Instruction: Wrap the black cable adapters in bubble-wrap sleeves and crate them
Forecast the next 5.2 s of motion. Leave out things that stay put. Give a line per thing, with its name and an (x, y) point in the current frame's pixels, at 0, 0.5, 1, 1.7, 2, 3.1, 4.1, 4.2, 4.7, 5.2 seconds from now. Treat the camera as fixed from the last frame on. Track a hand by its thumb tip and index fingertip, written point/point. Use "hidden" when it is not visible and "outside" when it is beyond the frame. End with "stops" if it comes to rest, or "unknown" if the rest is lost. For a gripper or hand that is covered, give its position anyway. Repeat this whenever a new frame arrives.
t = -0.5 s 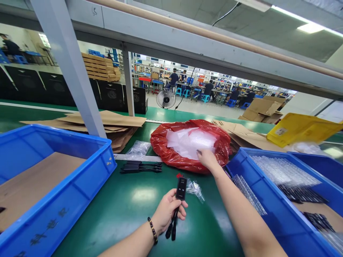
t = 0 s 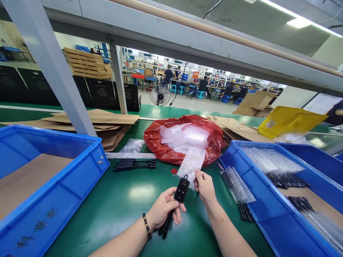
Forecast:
black cable adapter: (182, 191) (181, 189) (179, 186) (183, 184) (179, 188) (218, 188) hidden hidden hidden hidden
black cable adapter: hidden hidden hidden hidden hidden hidden (124, 166) (124, 167) (158, 179) (168, 182)
bubble-wrap sleeve: (191, 165) (191, 171) (184, 174) (187, 183) (181, 193) (217, 187) (228, 184) stops
small green-handled snips: (197, 195) (195, 192) (193, 190) (195, 190) (193, 198) hidden (163, 165) (160, 164) (171, 179) (187, 199)
left hand: (182, 202)/(182, 195) (181, 199)/(181, 186) (180, 196)/(174, 178) (183, 197)/(183, 189) (182, 201)/(184, 197) (184, 200)/(183, 197) (185, 218)/(181, 220) (185, 220)/(180, 222) (170, 186)/(173, 185) (171, 183)/(173, 184)
right hand: (196, 168)/(196, 179) (193, 176)/(195, 188) (184, 191)/(186, 196) (186, 189)/(190, 199) (183, 201)/(185, 206) (218, 183)/(219, 187) (144, 166)/(144, 166) (141, 166)/(140, 166) (174, 183)/(176, 187) (177, 202)/(182, 205)

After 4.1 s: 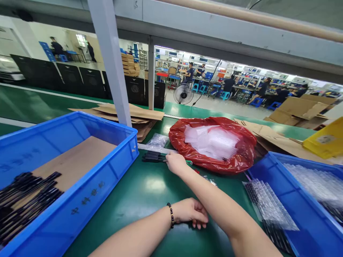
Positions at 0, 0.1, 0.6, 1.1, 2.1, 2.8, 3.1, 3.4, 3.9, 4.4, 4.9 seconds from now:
black cable adapter: (152, 157) (152, 158) (185, 176) (193, 181) (202, 190) (203, 191) (203, 191) (203, 190) (200, 188) (201, 185) (204, 188)
bubble-wrap sleeve: hidden hidden hidden hidden hidden hidden hidden hidden hidden (223, 144) (224, 172)
small green-handled snips: (188, 163) (184, 162) (196, 179) (212, 202) hidden hidden hidden hidden (250, 207) (242, 200) (233, 193)
left hand: (213, 222)/(206, 222) (212, 223)/(206, 224) (198, 185)/(199, 185) (197, 183)/(198, 184) (201, 187)/(205, 192) (202, 188)/(206, 192) (202, 188)/(206, 192) (202, 187)/(206, 193) (207, 203)/(205, 191) (205, 196)/(202, 194) (207, 201)/(209, 197)
right hand: (170, 161)/(169, 160) (167, 160)/(165, 160) (201, 184)/(202, 188) (201, 203)/(206, 208) (212, 185)/(210, 192) (212, 184)/(212, 194) (212, 184)/(212, 195) (211, 185)/(214, 198) (215, 183)/(219, 185) (227, 149)/(226, 146) (229, 166)/(228, 171)

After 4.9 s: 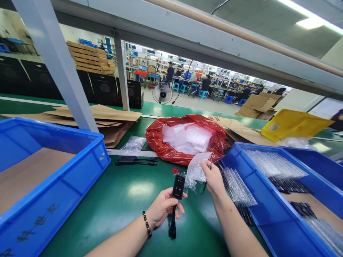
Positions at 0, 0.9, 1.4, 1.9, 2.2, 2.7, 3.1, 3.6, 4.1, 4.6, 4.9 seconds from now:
black cable adapter: (178, 187) (182, 189) (181, 188) (183, 185) (184, 183) (182, 193) (175, 186) (217, 191) hidden hidden hidden
bubble-wrap sleeve: (197, 168) (191, 175) (188, 173) (188, 176) (187, 183) (184, 201) (178, 193) (217, 190) (227, 186) stops
small green-handled snips: (205, 186) (202, 201) (202, 206) (199, 204) (198, 192) (197, 189) (189, 193) (226, 197) (261, 200) (166, 162) (170, 163)
left hand: (182, 200)/(184, 195) (182, 201)/(180, 183) (182, 198)/(179, 182) (182, 196)/(182, 192) (183, 201)/(184, 189) (188, 209)/(188, 203) (183, 201)/(182, 197) (186, 205)/(186, 200) (186, 207)/(186, 205) (184, 225)/(183, 226) (184, 213)/(182, 215)
right hand: (200, 161)/(201, 166) (192, 177)/(192, 184) (187, 184)/(191, 193) (189, 183)/(191, 191) (187, 192)/(189, 201) (187, 183)/(193, 196) (179, 189)/(181, 196) (217, 186)/(217, 190) (225, 178)/(229, 178) (147, 163)/(146, 163) (149, 165)/(149, 165)

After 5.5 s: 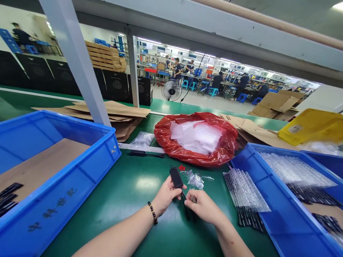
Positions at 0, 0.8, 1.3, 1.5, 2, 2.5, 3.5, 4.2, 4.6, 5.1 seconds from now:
black cable adapter: (176, 178) (183, 185) (187, 191) (187, 191) (187, 191) (187, 192) (183, 186) (183, 186) (189, 197) (191, 189)
bubble-wrap sleeve: hidden hidden hidden hidden hidden hidden hidden (204, 140) (206, 167) (196, 177)
left hand: (185, 189)/(181, 178) (191, 201)/(189, 188) (194, 210)/(191, 197) (193, 209)/(191, 197) (192, 210)/(191, 197) (191, 210)/(191, 197) (189, 202)/(187, 192) (187, 204)/(186, 191) (189, 217)/(195, 201) (191, 206)/(191, 189)
right hand: (186, 201)/(187, 205) (198, 185)/(196, 188) (197, 183)/(195, 191) (196, 183)/(195, 192) (196, 182)/(196, 192) (196, 182)/(197, 193) (198, 176)/(201, 176) (209, 142)/(210, 144) (209, 166)/(210, 174) (196, 187)/(200, 196)

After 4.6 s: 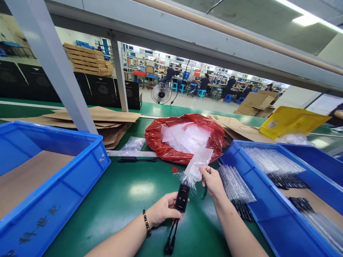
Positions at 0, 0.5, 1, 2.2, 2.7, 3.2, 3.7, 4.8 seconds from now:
black cable adapter: (182, 198) (183, 190) (190, 183) (174, 186) (219, 184) hidden hidden hidden
black cable adapter: (128, 159) (128, 159) (128, 159) (128, 159) (128, 159) (128, 159) (128, 161) (169, 182)
bubble-wrap sleeve: (196, 167) (188, 177) (195, 179) (178, 189) (219, 183) stops
small green-handled snips: (205, 192) (199, 190) (203, 190) (189, 193) (179, 179) (171, 169) (164, 161) (182, 207)
left hand: (183, 217)/(188, 201) (184, 206)/(184, 190) (187, 203)/(188, 195) (184, 198)/(184, 192) (187, 204)/(185, 202) (187, 210)/(184, 209) (185, 212)/(181, 214) (178, 190)/(175, 181)
right hand: (199, 166)/(201, 173) (188, 188)/(193, 196) (191, 189)/(191, 197) (179, 190)/(180, 198) (219, 179)/(220, 182) (203, 166)/(205, 167) (147, 161)/(147, 160) (175, 209)/(182, 213)

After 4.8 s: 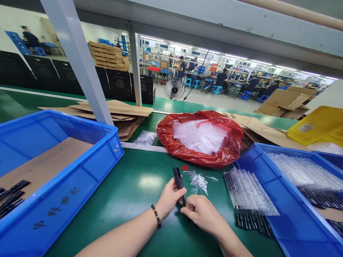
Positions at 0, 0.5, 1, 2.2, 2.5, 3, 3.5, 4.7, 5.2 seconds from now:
black cable adapter: (178, 180) (192, 191) (192, 191) (192, 191) (192, 192) (192, 192) (192, 191) (187, 186) (183, 183)
left hand: (189, 189)/(185, 179) (197, 211)/(195, 195) (195, 211)/(194, 195) (193, 211)/(194, 194) (195, 212)/(195, 194) (196, 212)/(195, 194) (196, 211)/(195, 193) (193, 201)/(190, 188) (190, 197)/(187, 183)
right hand: (184, 208)/(191, 213) (202, 184)/(199, 191) (200, 184)/(199, 192) (198, 182)/(201, 194) (198, 182)/(201, 195) (199, 182)/(202, 194) (198, 182)/(202, 195) (204, 146)/(204, 145) (198, 141)/(200, 145)

